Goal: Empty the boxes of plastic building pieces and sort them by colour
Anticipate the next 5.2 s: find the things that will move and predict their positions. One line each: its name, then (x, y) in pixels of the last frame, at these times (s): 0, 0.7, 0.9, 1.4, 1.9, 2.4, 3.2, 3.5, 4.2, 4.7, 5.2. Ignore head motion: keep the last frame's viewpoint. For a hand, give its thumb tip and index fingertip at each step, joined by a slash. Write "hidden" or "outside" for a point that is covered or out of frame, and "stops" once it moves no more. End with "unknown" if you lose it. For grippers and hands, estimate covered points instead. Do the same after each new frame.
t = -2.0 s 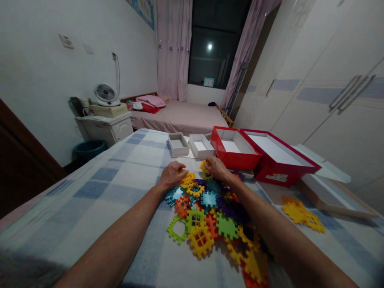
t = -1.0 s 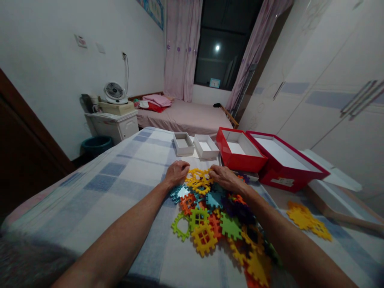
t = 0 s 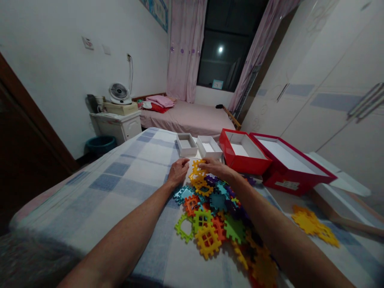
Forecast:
bunch of yellow building pieces: (199, 167) (202, 167) (198, 176) (193, 184) (233, 171) (306, 211) (292, 206) stops
yellow open-frame building piece: (205, 190) (205, 190) (205, 190) (205, 190) (205, 190) (205, 190) (205, 186) (249, 178) hidden hidden hidden
bunch of green building pieces: hidden hidden hidden hidden (262, 203) (262, 203) (262, 203) (262, 203) (262, 203) (268, 203) (275, 208)
right hand: (198, 166)/(199, 169) (200, 165)/(198, 165) (198, 175)/(195, 171) (194, 187)/(191, 182) (233, 169)/(236, 165) (309, 203)/(312, 203) (210, 190)/(207, 192) (255, 181)/(249, 182) (255, 207)/(254, 189) (269, 196)/(263, 195) (276, 207)/(273, 207)

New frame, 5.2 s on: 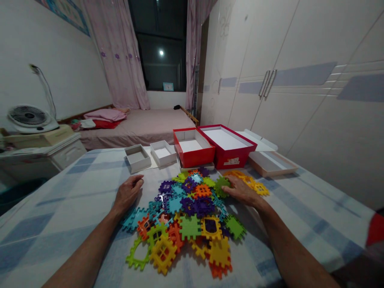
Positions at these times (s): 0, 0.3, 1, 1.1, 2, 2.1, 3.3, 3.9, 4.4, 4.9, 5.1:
bunch of green building pieces: (221, 187) (225, 172) (213, 176) (225, 172) (293, 191) stops
green square building piece: (235, 227) (235, 227) (235, 227) (235, 227) (235, 227) (235, 227) (208, 178) (209, 176) (254, 173) (289, 181) (279, 183)
left hand: (143, 181)/(143, 177) (142, 181)/(143, 177) (143, 181)/(144, 178) (143, 181)/(144, 178) (143, 181)/(144, 177) (143, 181)/(144, 177) (186, 208)/(192, 197) (181, 199)/(183, 191) (166, 189)/(168, 184) (147, 181)/(150, 181) (149, 180)/(152, 182)
right hand: (222, 186)/(222, 186) (225, 171)/(223, 170) (211, 175)/(213, 168) (223, 172)/(225, 166) (258, 199)/(252, 190) (244, 232)/(233, 206) (204, 183)/(209, 185) (207, 177)/(204, 173) (250, 170)/(253, 168) (287, 175)/(291, 174) (280, 171)/(279, 167)

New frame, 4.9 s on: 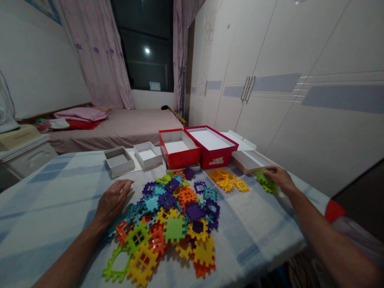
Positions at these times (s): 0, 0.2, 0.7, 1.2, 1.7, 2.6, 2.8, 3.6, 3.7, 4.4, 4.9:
orange window building piece: (187, 196) (187, 196) (182, 196) (166, 190) (165, 187) (167, 203) (171, 206) stops
bunch of lime green building pieces: hidden hidden hidden hidden hidden (168, 189) (170, 186) (176, 182) (178, 176) (162, 175) (160, 177)
left hand: (129, 185)/(133, 185) (131, 184)/(135, 186) (133, 185)/(136, 189) (137, 185)/(140, 184) (135, 185)/(140, 183) (137, 186)/(142, 186) (137, 186)/(142, 187) (137, 186)/(142, 191) (137, 186)/(142, 191) (142, 190)/(147, 185) (144, 192)/(153, 186)
right hand: (264, 171)/(267, 170) (258, 169)/(257, 165) (181, 201)/(181, 190) (167, 198)/(157, 181) (171, 190)/(170, 187) (167, 197)/(169, 191) (174, 183)/(177, 185) (179, 184)/(181, 184) (181, 177)/(183, 178) (165, 178)/(166, 172) (165, 181)/(167, 181)

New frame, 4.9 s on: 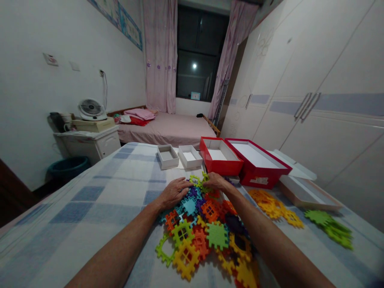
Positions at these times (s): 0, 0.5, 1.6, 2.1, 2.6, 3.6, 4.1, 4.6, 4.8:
bunch of lime green building pieces: (202, 180) (208, 179) (277, 199) (361, 223) (342, 228) stops
lime green square building piece: hidden hidden (205, 184) (205, 184) (205, 184) (213, 187) (227, 180) (304, 204) (339, 216)
right hand: (204, 185)/(205, 185) (212, 178)/(207, 175) (267, 192)/(264, 190) (354, 209)/(355, 215) (332, 198)/(330, 194) (214, 194)/(216, 189) (227, 181)/(227, 182) (303, 202)/(304, 207) (337, 212)/(340, 219)

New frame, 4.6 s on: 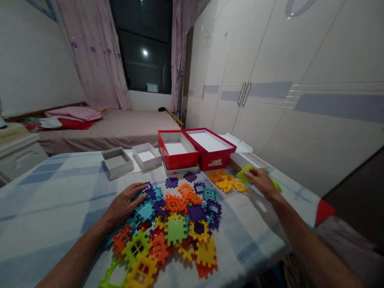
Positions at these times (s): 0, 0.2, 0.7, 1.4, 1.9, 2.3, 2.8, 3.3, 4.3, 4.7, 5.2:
lime green square building piece: (245, 174) (266, 175) (264, 177) hidden hidden hidden hidden hidden hidden hidden hidden
bunch of teal building pieces: (209, 194) (209, 194) (209, 194) (209, 197) (214, 201) (208, 206) (205, 197) (261, 202) (265, 209) stops
purple square building piece: (196, 213) (196, 213) (196, 213) (196, 213) (196, 213) (196, 213) (185, 209) (188, 210) (161, 205) (167, 210) (167, 210)
bunch of green solid and window pieces: hidden hidden hidden hidden hidden hidden hidden hidden hidden (185, 205) (182, 197)
right hand: (244, 172)/(246, 176) (264, 172)/(267, 177) (268, 170)/(268, 173) (208, 197)/(205, 187) (213, 194)/(212, 192) (205, 210)/(203, 205) (202, 192)/(203, 190) (257, 194)/(257, 195) (178, 202)/(173, 197) (190, 206)/(188, 194) (191, 195)/(186, 184)

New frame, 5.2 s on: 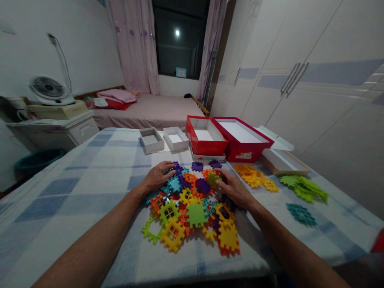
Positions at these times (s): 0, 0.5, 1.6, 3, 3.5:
bunch of green solid and window pieces: (213, 181) (194, 215) (160, 211) (293, 185) (280, 187)
right hand: (218, 181)/(213, 170) (203, 227)/(201, 224) (171, 211)/(169, 202) (300, 179)/(299, 174) (174, 237)/(166, 214)

